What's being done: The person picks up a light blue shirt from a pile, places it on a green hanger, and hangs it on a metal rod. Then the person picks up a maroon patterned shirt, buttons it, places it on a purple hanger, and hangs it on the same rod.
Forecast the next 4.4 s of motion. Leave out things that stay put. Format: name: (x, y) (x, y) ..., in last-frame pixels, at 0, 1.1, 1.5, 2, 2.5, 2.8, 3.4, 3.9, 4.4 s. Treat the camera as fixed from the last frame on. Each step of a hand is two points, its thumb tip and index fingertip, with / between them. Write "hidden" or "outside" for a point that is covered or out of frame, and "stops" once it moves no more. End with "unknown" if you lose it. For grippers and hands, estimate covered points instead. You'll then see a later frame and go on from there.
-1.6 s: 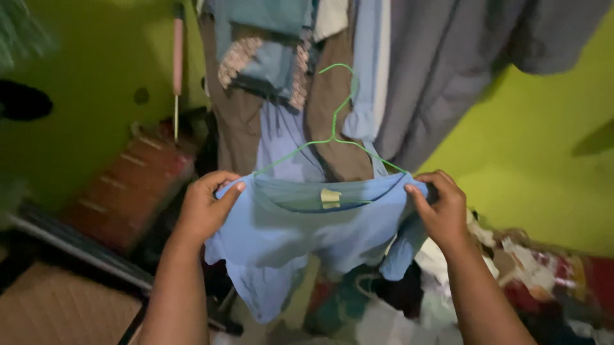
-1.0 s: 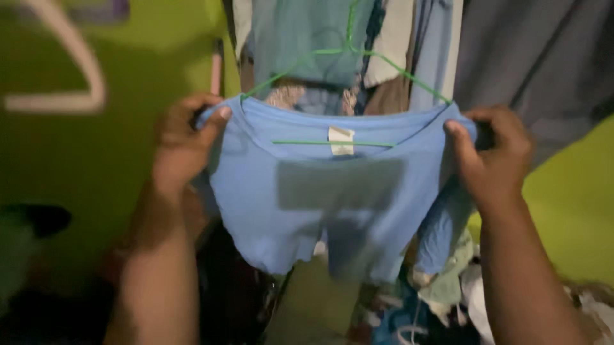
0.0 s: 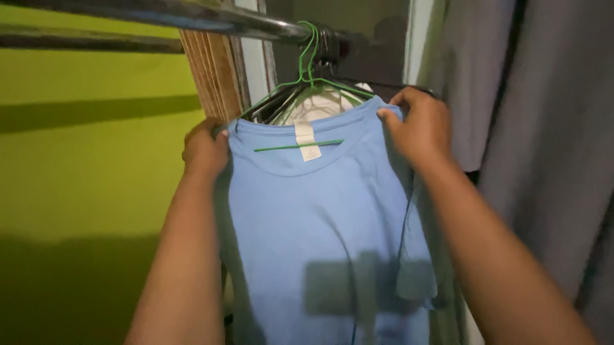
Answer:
light blue t-shirt: (321, 230) (343, 320) (343, 320) hidden hidden hidden hidden hidden hidden
left hand: (225, 131)/(221, 123) outside outside unknown
right hand: (381, 112)/(395, 106) outside outside unknown

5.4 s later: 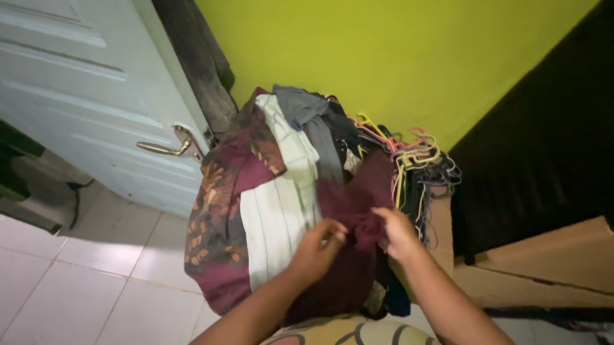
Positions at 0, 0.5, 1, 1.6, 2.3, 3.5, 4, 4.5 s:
maroon patterned shirt: (353, 235) (373, 238) (399, 247) (380, 245) (406, 232) (357, 191) stops
left hand: (340, 236)/(342, 231) (346, 239)/(346, 233) (338, 233)/(346, 226) (315, 218)/(329, 197) (286, 175)/(297, 164) (310, 93)/(279, 50) (336, 230)/(330, 231) (285, 162)/(286, 161)
right hand: (375, 209)/(372, 208) (427, 219)/(407, 205) (482, 223)/(463, 205) (462, 221)/(450, 209) (556, 238)/(544, 215) (476, 189)/(492, 178) (361, 262)/(360, 249) (435, 246)/(449, 246)

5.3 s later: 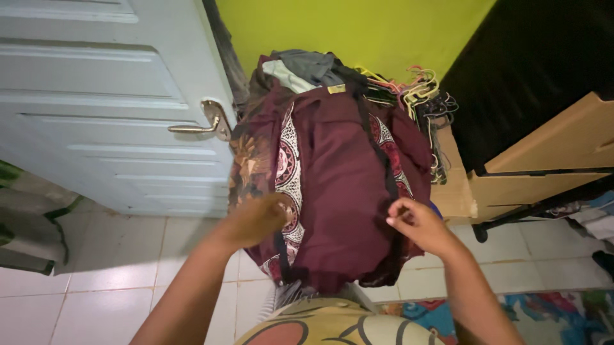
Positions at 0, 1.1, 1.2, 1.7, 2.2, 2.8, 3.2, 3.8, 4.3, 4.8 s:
maroon patterned shirt: (336, 187) (333, 194) (332, 192) (322, 197) (322, 199) (335, 204) (332, 207) (332, 206) (341, 203) (341, 207)
left hand: (290, 219)/(287, 208) (255, 129)/(255, 121) (251, 128)/(251, 123) (261, 149)/(251, 143) (244, 105)/(242, 102) (324, 233)/(342, 205) (281, 233)/(281, 214) (278, 279)/(270, 245) (362, 244)/(351, 216) (363, 253)/(360, 228)
right hand: (388, 221)/(392, 217) (363, 176)/(367, 166) (367, 180)/(368, 167) (362, 167)/(361, 163) (385, 120)/(379, 117) (341, 177)/(348, 180) (358, 139)/(352, 135) (347, 162)/(344, 160) (379, 144)/(354, 147) (384, 180)/(380, 187)

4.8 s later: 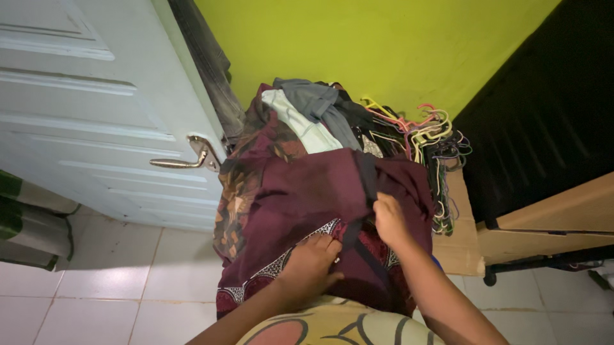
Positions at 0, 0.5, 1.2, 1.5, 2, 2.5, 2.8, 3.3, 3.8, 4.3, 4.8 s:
maroon patterned shirt: (326, 225) (319, 219) (329, 215) (330, 217) (333, 218) stops
left hand: (339, 277)/(338, 251) (202, 119)/(199, 118) (335, 238)/(330, 224) (327, 225)/(326, 222) (336, 218)/(335, 216) (336, 226)/(333, 223) (336, 226)/(334, 222) (336, 228)/(336, 215) (328, 231)/(320, 216) (332, 226)/(331, 210) (341, 212)/(339, 209)
right hand: (376, 203)/(371, 208) (343, 226)/(349, 213) (346, 232)/(345, 222) (346, 231)/(348, 225) (342, 223)/(345, 220) (339, 228)/(346, 227) (342, 227)/(344, 224) (344, 230)/(346, 223) (350, 246)/(362, 230) (352, 228)/(359, 221) (351, 213)/(353, 213)

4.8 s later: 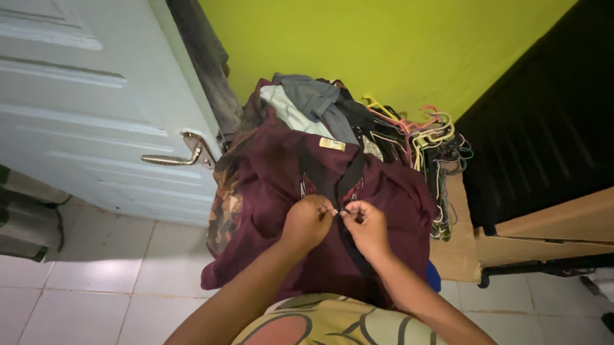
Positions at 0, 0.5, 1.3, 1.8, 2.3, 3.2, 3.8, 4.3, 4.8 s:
maroon patterned shirt: (326, 218) (328, 215) (331, 219) (331, 221) (328, 218) (333, 210) (344, 204) (336, 197) (339, 203)
left hand: (332, 212)/(330, 209) (332, 213)/(329, 211) (317, 197)/(329, 179) (297, 151)/(305, 145) (311, 138)/(316, 114) (296, 218)/(299, 208) (338, 220)/(335, 218) (337, 211)/(335, 211) (339, 210)/(343, 208)
right hand: (342, 213)/(343, 213) (338, 217)/(340, 208) (342, 207)/(341, 198) (387, 158)/(377, 154) (380, 159)/(380, 148) (367, 223)/(370, 217) (358, 218)/(361, 213) (344, 215)/(345, 214) (349, 209)/(348, 203)

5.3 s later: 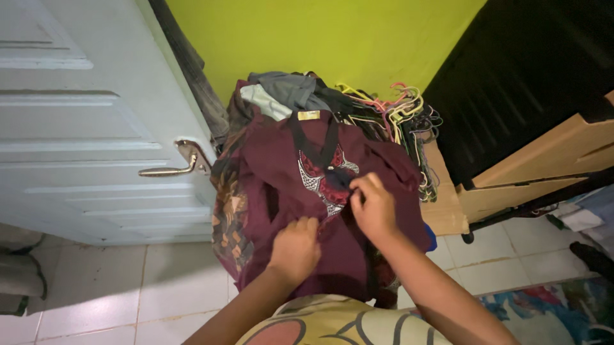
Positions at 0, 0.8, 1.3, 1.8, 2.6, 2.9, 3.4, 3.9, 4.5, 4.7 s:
maroon patterned shirt: (328, 201) (315, 216) (315, 207) (319, 208) (328, 203) (326, 201) (327, 207) (325, 199) stops
left hand: (318, 243)/(314, 232) (211, 238)/(225, 212) (300, 224)/(298, 207) (308, 214)/(307, 211) (352, 195)/(344, 186) (341, 196)/(336, 194) (345, 210)/(347, 204) (338, 203)/(345, 198) (348, 206)/(346, 206) (348, 205)/(348, 206)
right hand: (357, 191)/(354, 186) (358, 174)/(355, 168) (372, 209)/(372, 208) (356, 231)/(364, 236) (355, 197)/(353, 196) (359, 196)/(362, 199) (350, 210)/(354, 213) (354, 209)/(354, 207) (362, 207)/(367, 205) (361, 212)/(361, 205)

